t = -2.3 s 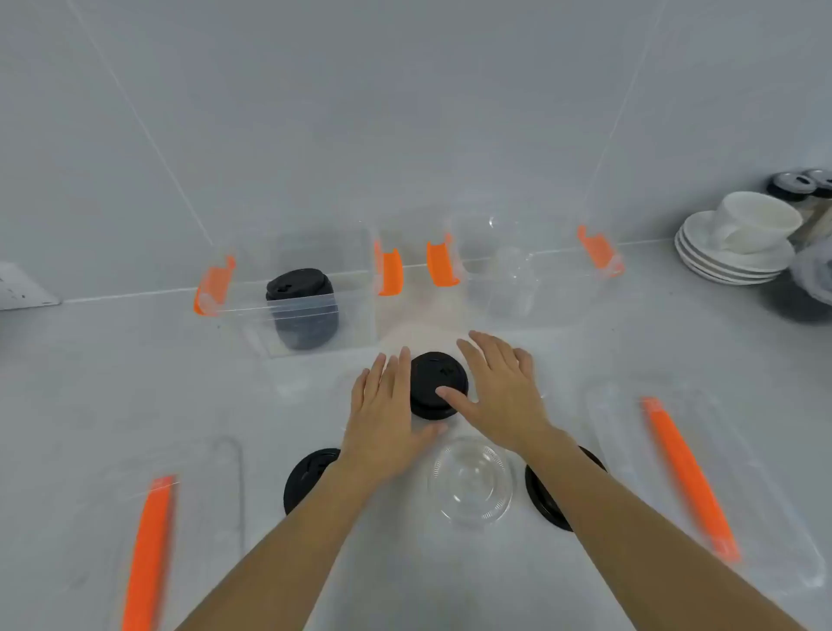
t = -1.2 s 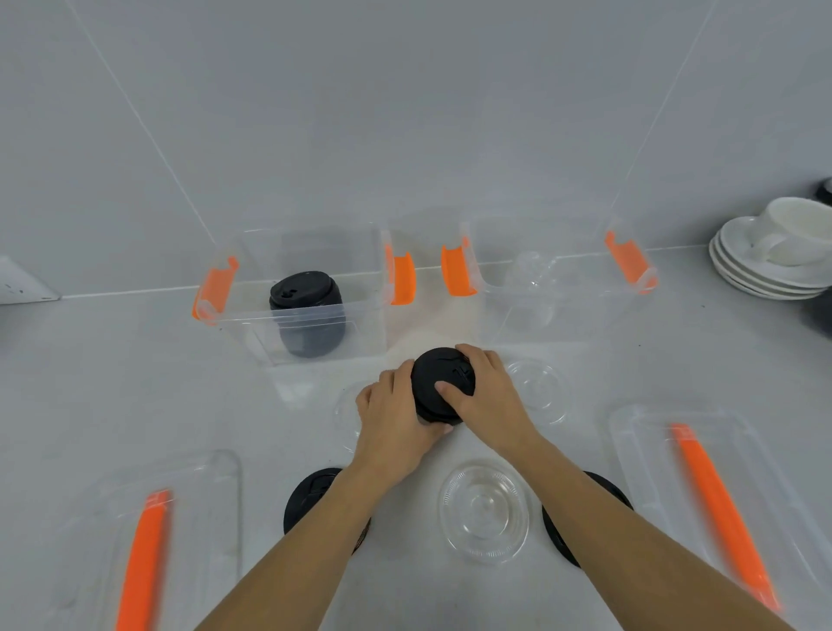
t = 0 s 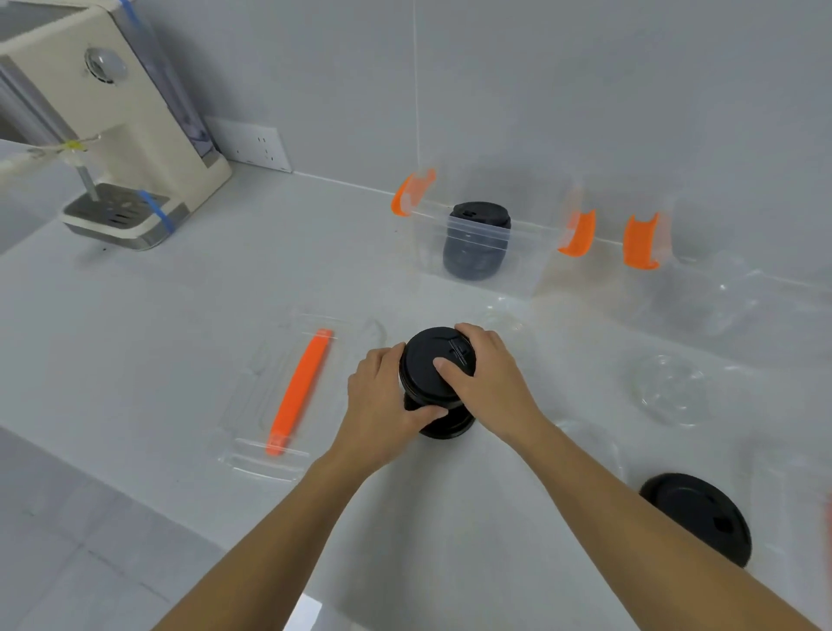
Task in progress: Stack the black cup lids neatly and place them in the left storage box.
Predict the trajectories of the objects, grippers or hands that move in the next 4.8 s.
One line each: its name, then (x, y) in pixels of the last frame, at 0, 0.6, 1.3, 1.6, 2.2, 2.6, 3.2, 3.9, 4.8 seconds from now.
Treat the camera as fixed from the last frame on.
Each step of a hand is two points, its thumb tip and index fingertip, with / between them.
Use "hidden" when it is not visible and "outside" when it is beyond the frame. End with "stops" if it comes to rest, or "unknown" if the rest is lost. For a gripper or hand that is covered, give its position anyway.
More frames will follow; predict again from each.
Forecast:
black cup lid: (438, 364) (437, 395) (442, 399) (448, 394) (598, 346) (733, 440) (707, 516) (696, 520) (688, 425)
black cup lid: (698, 519) (698, 519) (698, 519) (698, 519) (698, 519) (698, 519) (698, 519) (683, 555) hidden
left hand: (448, 406)/(422, 343) (456, 439)/(431, 388) (453, 432)/(434, 398) (448, 418)/(424, 374) (584, 339)/(579, 321) (720, 423)/(718, 411) (696, 506)/(696, 500) (685, 507)/(688, 500) (688, 405)/(674, 393)
right hand: (437, 353)/(451, 320) (437, 389)/(453, 359) (435, 407)/(448, 359) (443, 402)/(456, 357) (599, 341)/(620, 323) (737, 432)/(765, 422) (712, 512)/(725, 515) (691, 506)/(724, 505) (694, 418)/(721, 407)

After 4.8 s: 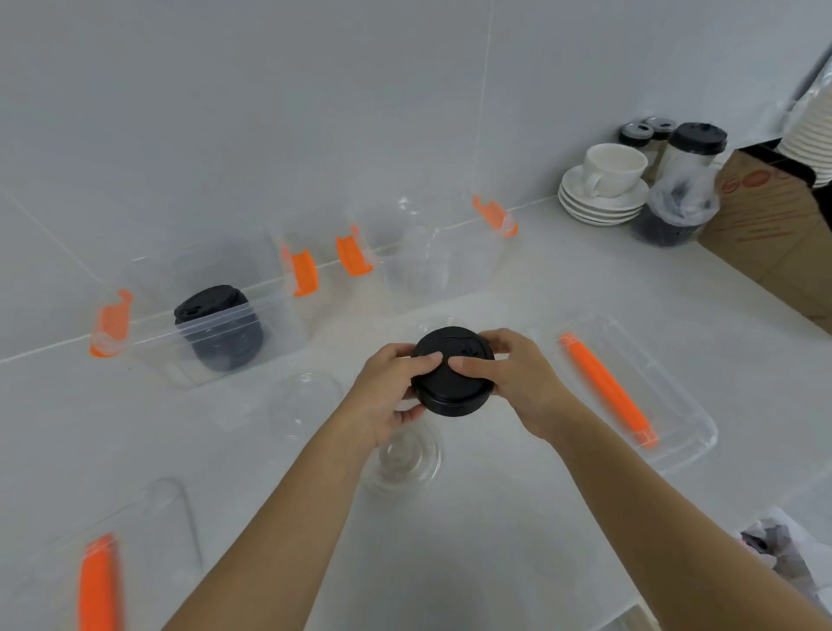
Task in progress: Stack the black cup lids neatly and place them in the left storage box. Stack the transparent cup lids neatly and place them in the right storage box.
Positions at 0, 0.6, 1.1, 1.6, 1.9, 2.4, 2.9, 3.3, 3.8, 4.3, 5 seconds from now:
black cup lid: (452, 367) (245, 216) (129, 200) (171, 263) (180, 277) (192, 286) (192, 293) stops
left hand: (441, 355)/(433, 350) (215, 206)/(220, 208) (100, 196)/(116, 210) (150, 266)/(167, 283) (164, 280)/(160, 288) (176, 291)/(187, 303) (176, 286)/(182, 301) (172, 275)/(186, 290) (113, 217)/(105, 214) (200, 311)/(141, 261) (313, 427)/(245, 389)
right hand: (449, 361)/(462, 339) (246, 203)/(273, 177) (128, 184)/(155, 174) (161, 253)/(188, 253) (178, 271)/(197, 274) (194, 278)/(209, 283) (187, 284)/(217, 292) (187, 263)/(217, 283) (170, 206)/(205, 203) (237, 291)/(256, 233) (290, 409)/(317, 357)

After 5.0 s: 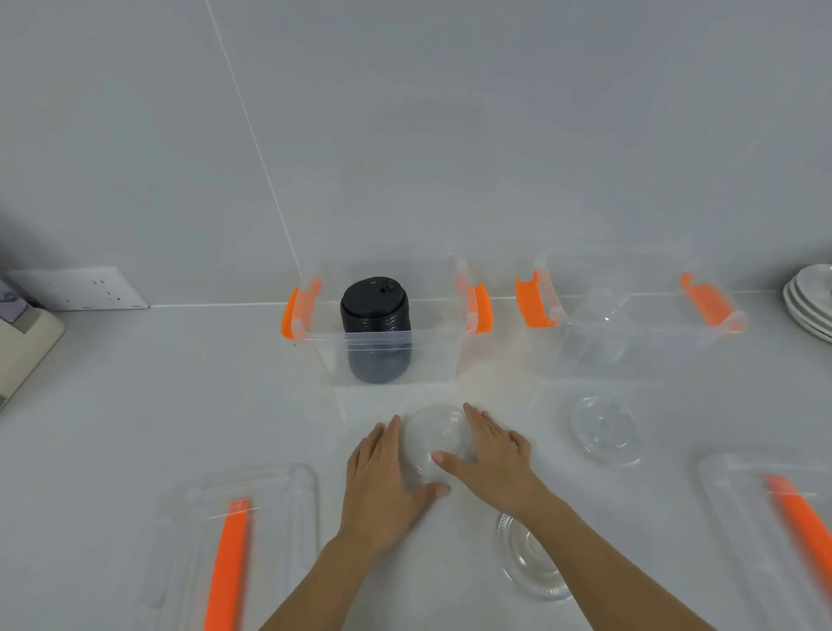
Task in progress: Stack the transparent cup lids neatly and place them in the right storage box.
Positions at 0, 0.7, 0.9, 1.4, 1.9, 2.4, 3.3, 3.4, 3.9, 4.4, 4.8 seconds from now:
transparent cup lid: (438, 442) (468, 423) (493, 414) (541, 493) (541, 539) (534, 536) (598, 461) (613, 440) (619, 413) (603, 421) (607, 424)
left hand: (452, 473)/(394, 406) (483, 457)/(445, 387) (510, 460)/(465, 377) (556, 544)/(508, 444) (555, 599)/(504, 486) (542, 593)/(495, 500) (585, 458)/(556, 432) (593, 436)/(585, 415) (599, 401)/(599, 388) (583, 414)/(586, 400) (604, 417)/(590, 404)
right hand: (435, 446)/(467, 397) (467, 417)/(483, 379) (496, 409)/(512, 372) (553, 481)/(565, 444) (556, 531)/(566, 492) (541, 536)/(564, 517) (608, 457)/(625, 432) (624, 435)/(643, 413) (633, 405)/(642, 392) (613, 419)/(628, 402) (611, 420)/(624, 392)

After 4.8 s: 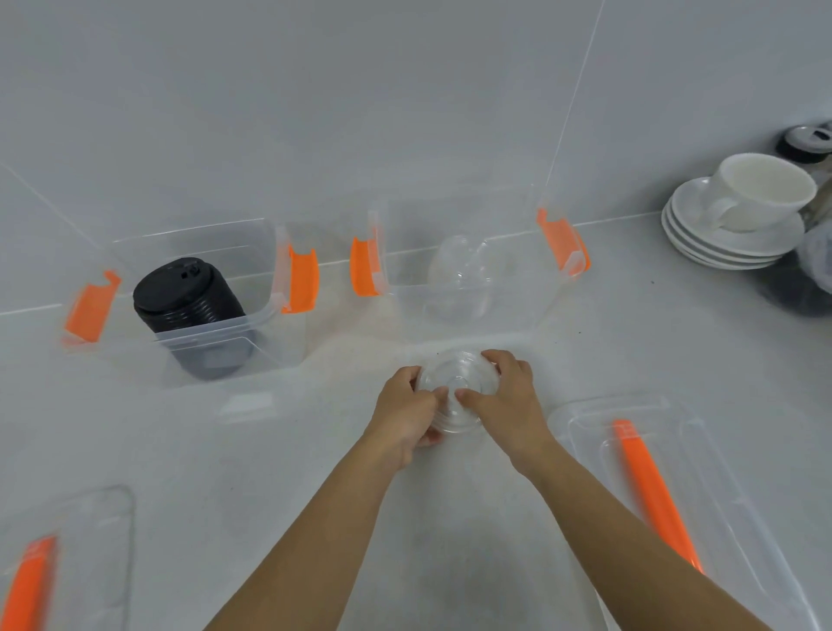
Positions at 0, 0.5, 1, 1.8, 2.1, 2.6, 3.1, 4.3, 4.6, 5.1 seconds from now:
transparent cup lid: (459, 389) (458, 378) (475, 242) (469, 222) (467, 233) (466, 244) (463, 249) (459, 243) (459, 243) hidden
left hand: (447, 386)/(439, 371) (455, 375)/(432, 349) (463, 248)/(437, 220) (466, 214)/(434, 215) (463, 240)/(438, 235) (466, 240)/(441, 245) (448, 223)/(434, 266) (444, 176)/(432, 210) (396, 77)/(395, 119) (86, 133)/(97, 81)
right hand: (455, 388)/(478, 352) (456, 374)/(475, 335) (468, 250)/(504, 202) (473, 218)/(482, 218) (469, 237)/(490, 235) (467, 230)/(483, 229) (470, 219)/(492, 238) (481, 186)/(496, 205) (469, 116)/(498, 119) (244, 128)/(264, 66)

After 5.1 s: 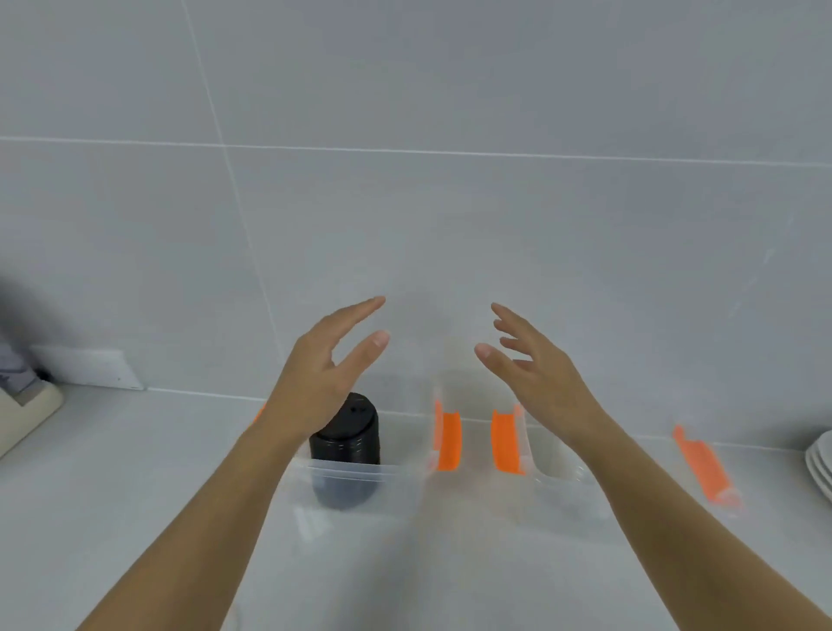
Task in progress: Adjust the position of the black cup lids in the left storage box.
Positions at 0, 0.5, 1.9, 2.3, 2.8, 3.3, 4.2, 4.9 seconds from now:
left hand: (389, 332)/(394, 295) (311, 354)/(309, 347) (325, 386)/(337, 427) (334, 393)/(338, 416) (336, 390)/(351, 411) (343, 382)/(364, 414) (249, 293)/(248, 276) outside
right hand: (476, 338)/(489, 294) (335, 386)/(373, 355) (349, 395)/(352, 422) (348, 414)/(354, 424) (349, 396)/(347, 412) (341, 402)/(346, 415) (309, 296)/(366, 267) (43, 617)/(145, 468)

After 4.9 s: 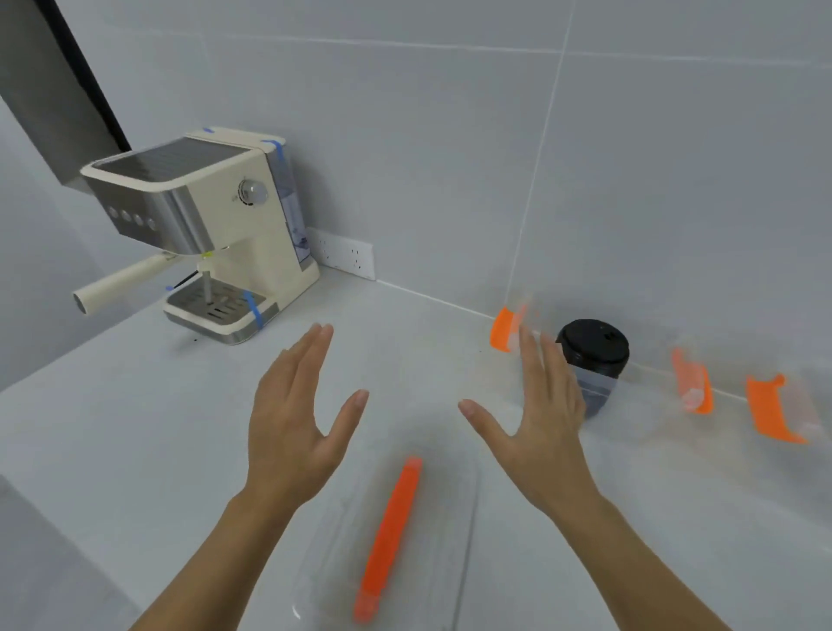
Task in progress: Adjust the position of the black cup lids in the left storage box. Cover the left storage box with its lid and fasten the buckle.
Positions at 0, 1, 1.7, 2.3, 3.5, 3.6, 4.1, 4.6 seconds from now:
clear box lid with orange handle: (389, 537) (400, 531) (489, 438) (632, 351) (613, 328) (612, 329) (607, 333) (602, 335)
left hand: (363, 381)/(330, 324) (370, 507)/(344, 459) (431, 380)/(444, 351) (496, 325)/(508, 325) (539, 321)/(526, 301) (537, 324)/(522, 301) (530, 325)/(504, 312) (518, 324)/(492, 333)
right hand: (464, 402)/(527, 322) (404, 494)/(463, 445) (580, 366)/(580, 350) (716, 353)/(720, 341) (673, 358)/(671, 360) (671, 359)/(670, 365) (666, 363)/(684, 369) (671, 370)/(672, 389)

